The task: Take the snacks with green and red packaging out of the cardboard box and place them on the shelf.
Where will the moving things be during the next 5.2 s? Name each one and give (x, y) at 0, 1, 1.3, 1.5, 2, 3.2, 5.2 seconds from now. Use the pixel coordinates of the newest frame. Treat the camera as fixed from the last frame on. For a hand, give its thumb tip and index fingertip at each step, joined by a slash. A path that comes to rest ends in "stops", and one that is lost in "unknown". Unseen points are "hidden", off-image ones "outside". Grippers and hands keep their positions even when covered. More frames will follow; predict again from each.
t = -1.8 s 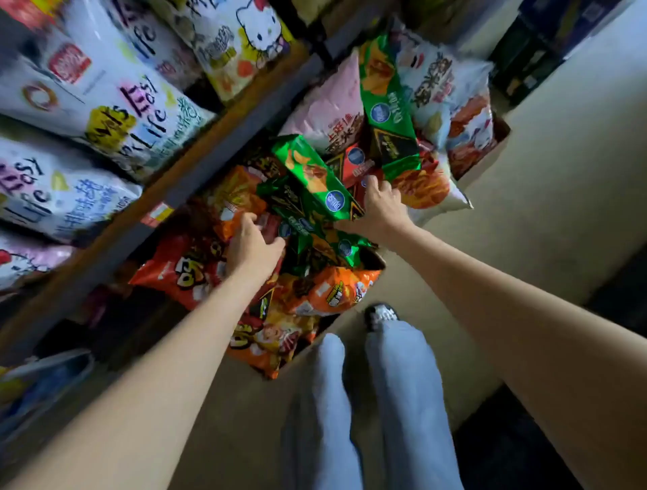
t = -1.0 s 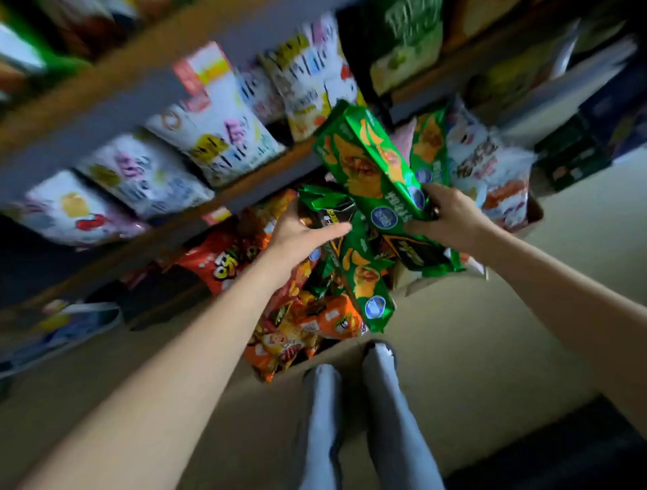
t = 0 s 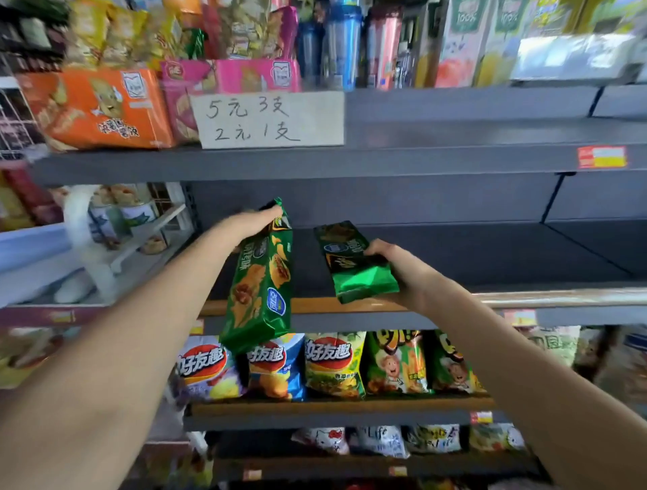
long green chip pack: (354, 261) (229, 231) (208, 234) (190, 237) (163, 233) hidden (180, 247)
long green chip pack: (263, 281) (224, 279) (212, 280) (196, 281) (175, 276) hidden (167, 285)
long red chip pack: hidden hidden hidden hidden hidden outside (267, 264)
left hand: (286, 209)/(267, 225) (222, 279)/(220, 253) (211, 281)/(204, 257) (188, 284)/(187, 260) (159, 267)/(160, 260) outside (244, 267)/(246, 276)
right hand: (359, 252)/(359, 259) (243, 225)/(241, 232) (219, 232)/(235, 235) (193, 237)/(213, 241) (186, 240)/(197, 250) (521, 454)/(516, 457) (265, 269)/(267, 262)

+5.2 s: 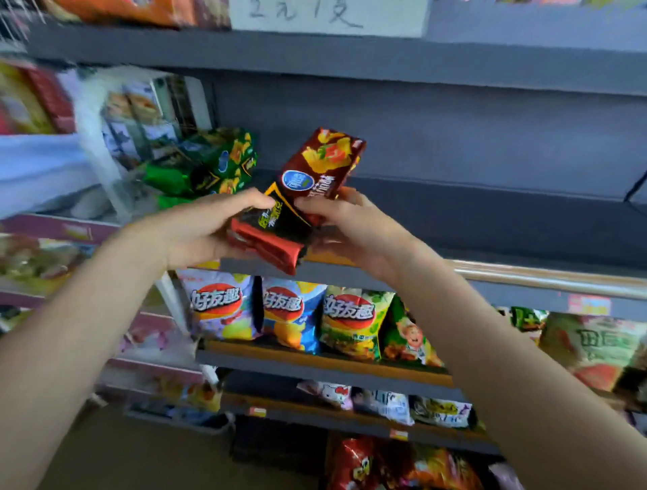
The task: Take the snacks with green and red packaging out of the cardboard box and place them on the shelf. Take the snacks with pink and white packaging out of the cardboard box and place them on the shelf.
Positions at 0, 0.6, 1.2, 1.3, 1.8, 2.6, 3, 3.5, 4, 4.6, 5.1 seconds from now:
long red chip pack: (298, 197) (250, 195) hidden hidden hidden hidden hidden hidden hidden hidden hidden
left hand: (270, 199)/(272, 209) (229, 240)/(232, 225) outside/(417, 489) outside outside outside/(485, 448) outside outside outside outside outside
right hand: (295, 202)/(298, 197) (286, 193)/(290, 202) outside outside outside/(555, 472) (615, 476)/(594, 459) outside unknown

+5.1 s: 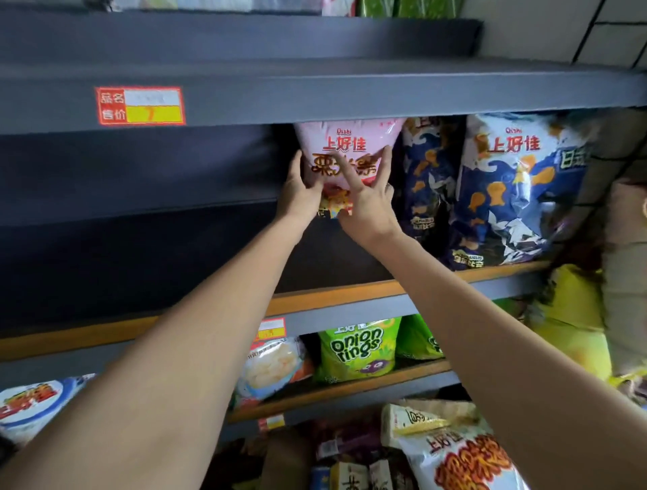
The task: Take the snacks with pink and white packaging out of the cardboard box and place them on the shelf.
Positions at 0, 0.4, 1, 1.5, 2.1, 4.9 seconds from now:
pink corn stick bag: (346, 162) (330, 159) (326, 160) hidden hidden hidden
left hand: (325, 172)/(301, 148) (314, 197)/(306, 162) (298, 210)/(295, 200) outside outside outside
right hand: (353, 210)/(339, 151) (339, 172)/(364, 134) (334, 208)/(337, 191) (57, 467)/(55, 454) outside outside

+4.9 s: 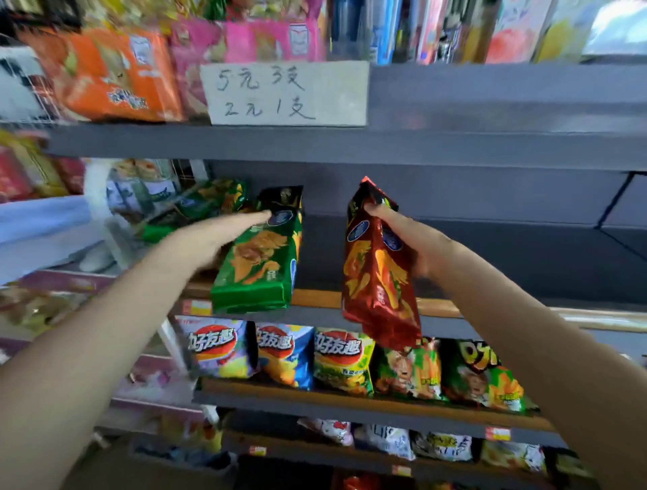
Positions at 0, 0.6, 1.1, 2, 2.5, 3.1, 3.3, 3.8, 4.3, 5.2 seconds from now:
long green chip pack: (263, 253) (250, 237) (231, 233) (166, 191) (183, 214) hidden hidden hidden hidden hidden
long red chip pack: (378, 263) (294, 256) (280, 247) (210, 221) (231, 231) hidden hidden hidden hidden hidden
left hand: (272, 212)/(260, 221) (243, 210)/(236, 187) (259, 216)/(237, 213) (175, 223)/(181, 199) (274, 309)/(281, 284) outside outside outside outside outside
right hand: (358, 210)/(359, 231) (275, 216)/(291, 234) (288, 224)/(285, 228) (195, 251)/(208, 223) (315, 275)/(307, 262) outside outside outside outside outside

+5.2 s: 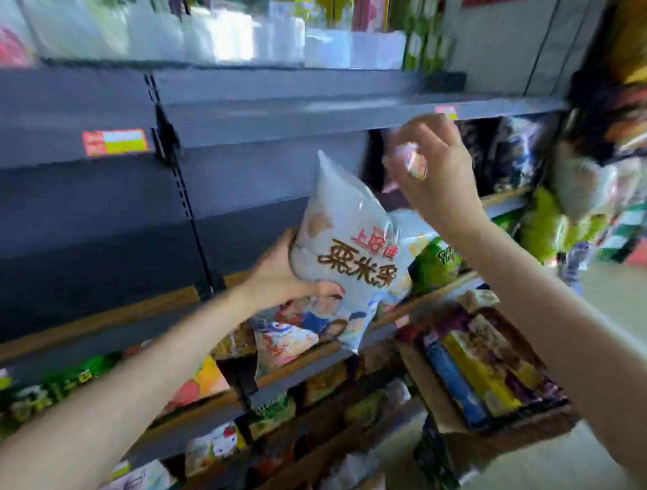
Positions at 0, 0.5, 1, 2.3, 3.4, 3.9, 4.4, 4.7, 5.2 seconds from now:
pale blue corn stick bag: (349, 258) (389, 212) (389, 188) (369, 159) stops
white and orange snack bag: outside outside outside outside outside (363, 464) (401, 260) (413, 159) (361, 176)
left hand: (346, 294)/(321, 240) (413, 225)/(390, 204) (382, 171)/(371, 181) (354, 199)/(343, 182) outside (338, 478)/(314, 456) (391, 305)/(378, 283) (393, 217)/(361, 192) (339, 207)/(314, 190)
right hand: (393, 156)/(395, 151) (404, 192)/(417, 168) (410, 196)/(410, 161) (379, 181)/(369, 175) (381, 481)/(374, 470) (370, 425)/(371, 432) (429, 190)/(435, 198) (438, 153)/(430, 155) (371, 178)/(365, 166)

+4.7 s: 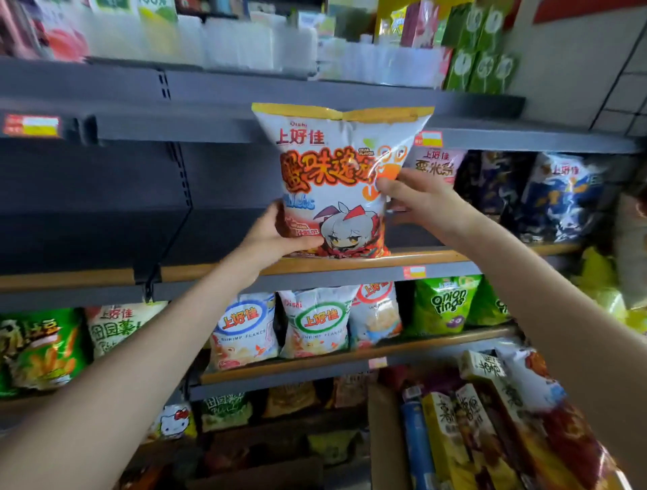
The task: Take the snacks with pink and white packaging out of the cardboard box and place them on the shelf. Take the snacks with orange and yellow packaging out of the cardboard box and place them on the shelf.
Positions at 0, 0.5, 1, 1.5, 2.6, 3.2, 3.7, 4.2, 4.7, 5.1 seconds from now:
white and orange snack bag: (339, 182) (329, 194) (317, 181) (317, 179) hidden hidden hidden hidden hidden hidden
left hand: (324, 244)/(304, 209) (308, 222)/(289, 200) (315, 208)/(283, 179) (293, 211)/(285, 180) outside outside outside outside outside outside
right hand: (379, 180)/(371, 181) (343, 198)/(344, 184) (327, 204)/(324, 175) (321, 214)/(314, 188) outside outside outside/(12, 478) outside outside outside

